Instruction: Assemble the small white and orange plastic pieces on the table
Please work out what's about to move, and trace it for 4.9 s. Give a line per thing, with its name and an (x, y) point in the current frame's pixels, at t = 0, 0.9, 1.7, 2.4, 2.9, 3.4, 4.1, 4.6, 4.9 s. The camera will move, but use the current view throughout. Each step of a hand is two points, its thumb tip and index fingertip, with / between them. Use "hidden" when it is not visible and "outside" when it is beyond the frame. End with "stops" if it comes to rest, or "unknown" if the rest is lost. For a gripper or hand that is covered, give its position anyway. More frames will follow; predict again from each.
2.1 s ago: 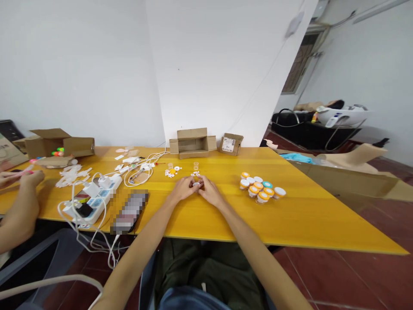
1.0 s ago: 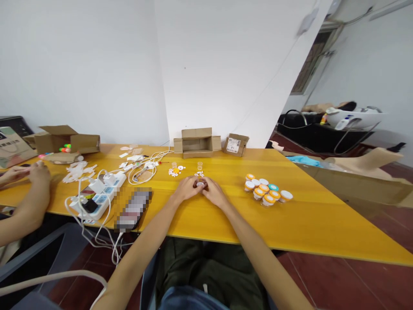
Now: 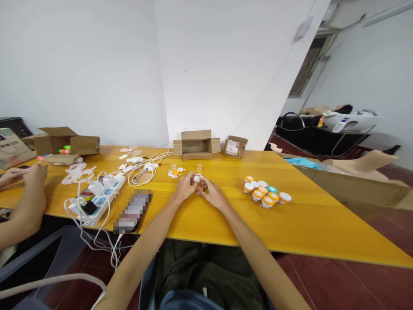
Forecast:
left hand: (196, 182)/(198, 178) (196, 183)/(200, 182) (193, 183)/(198, 180) (193, 184)/(198, 180) (194, 180)/(197, 182) (192, 179)/(195, 184) (197, 189)/(202, 188) (199, 192)/(201, 188) (199, 192)/(201, 189)
right hand: (198, 192)/(196, 183) (199, 192)/(198, 187) stops

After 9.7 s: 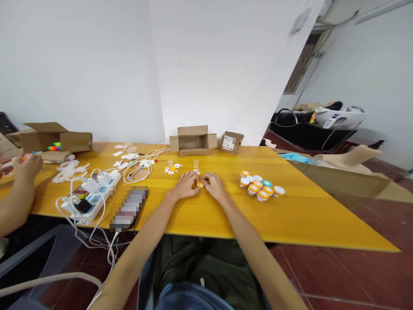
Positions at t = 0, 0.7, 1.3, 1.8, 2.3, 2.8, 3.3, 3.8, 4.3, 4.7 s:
small white and orange plastic lid: (200, 184) (198, 183) (198, 183) (198, 184) (199, 184) (199, 184) (198, 183) (198, 184) (194, 177) (192, 184)
left hand: (198, 188)/(198, 186) (198, 188)/(198, 185) (198, 187)/(198, 185) (199, 187)/(197, 185) (197, 187)/(198, 185) (197, 185)/(201, 185) (198, 185)/(201, 185) (200, 189)/(201, 184) (197, 180)/(198, 177) (197, 187)/(194, 185)

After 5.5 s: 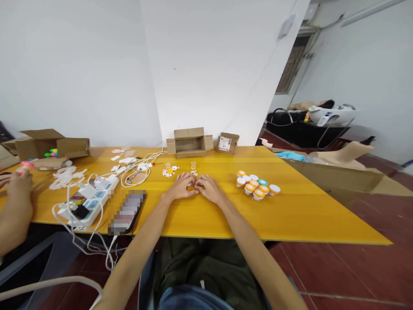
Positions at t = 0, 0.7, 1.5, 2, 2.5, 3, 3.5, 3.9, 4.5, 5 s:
left hand: (198, 193)/(195, 187) (197, 186)/(195, 185) (197, 184)/(197, 183) (195, 185)/(196, 184) (195, 185)/(196, 184) (195, 184)/(196, 184) (194, 184)/(195, 183) (193, 184)/(195, 183) (194, 183)/(196, 183) (188, 183)/(191, 180)

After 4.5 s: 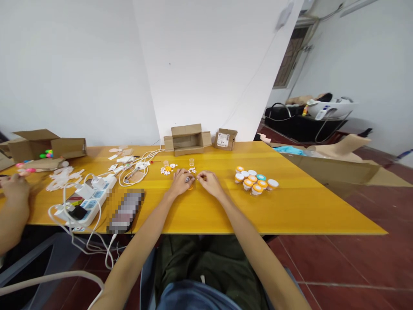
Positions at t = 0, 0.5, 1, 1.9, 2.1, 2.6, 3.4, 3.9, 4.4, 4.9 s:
left hand: (193, 180)/(195, 180) (186, 181)/(190, 178) (186, 182)/(191, 179) (189, 181)/(193, 178) (189, 181)/(193, 178) (197, 185)/(195, 171) (197, 185)/(194, 167) (191, 184)/(191, 178) (190, 180)/(192, 175) (194, 183)/(197, 175)
right hand: (197, 178)/(195, 180) (197, 179)/(195, 182) (197, 181)/(194, 183) (198, 180)/(195, 181) (199, 180)/(197, 181) (200, 177)/(195, 178) (197, 182)/(195, 177) (195, 183)/(193, 180) (192, 179)/(191, 178) (200, 166)/(198, 169)

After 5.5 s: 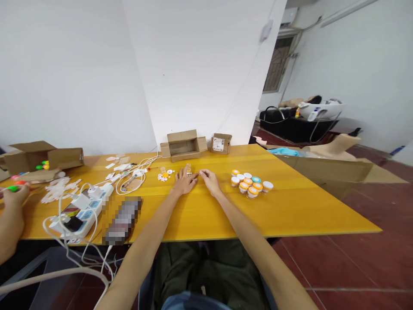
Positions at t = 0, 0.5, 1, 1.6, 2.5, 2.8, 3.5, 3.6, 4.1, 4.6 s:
left hand: (196, 180)/(198, 175) (194, 174)/(196, 171) (191, 171)/(192, 168) (193, 171)/(190, 165) (192, 174)/(187, 164) (190, 171)/(186, 162) (182, 174)/(184, 170) (182, 175)/(185, 171) stops
right hand: (198, 172)/(196, 173) (196, 172)/(195, 173) (194, 173)/(193, 174) (193, 174)/(192, 175) (194, 173)/(192, 175) (194, 175)/(191, 176) (190, 188)/(188, 188) (190, 188)/(187, 186) (187, 184)/(186, 179) (189, 182)/(187, 176)

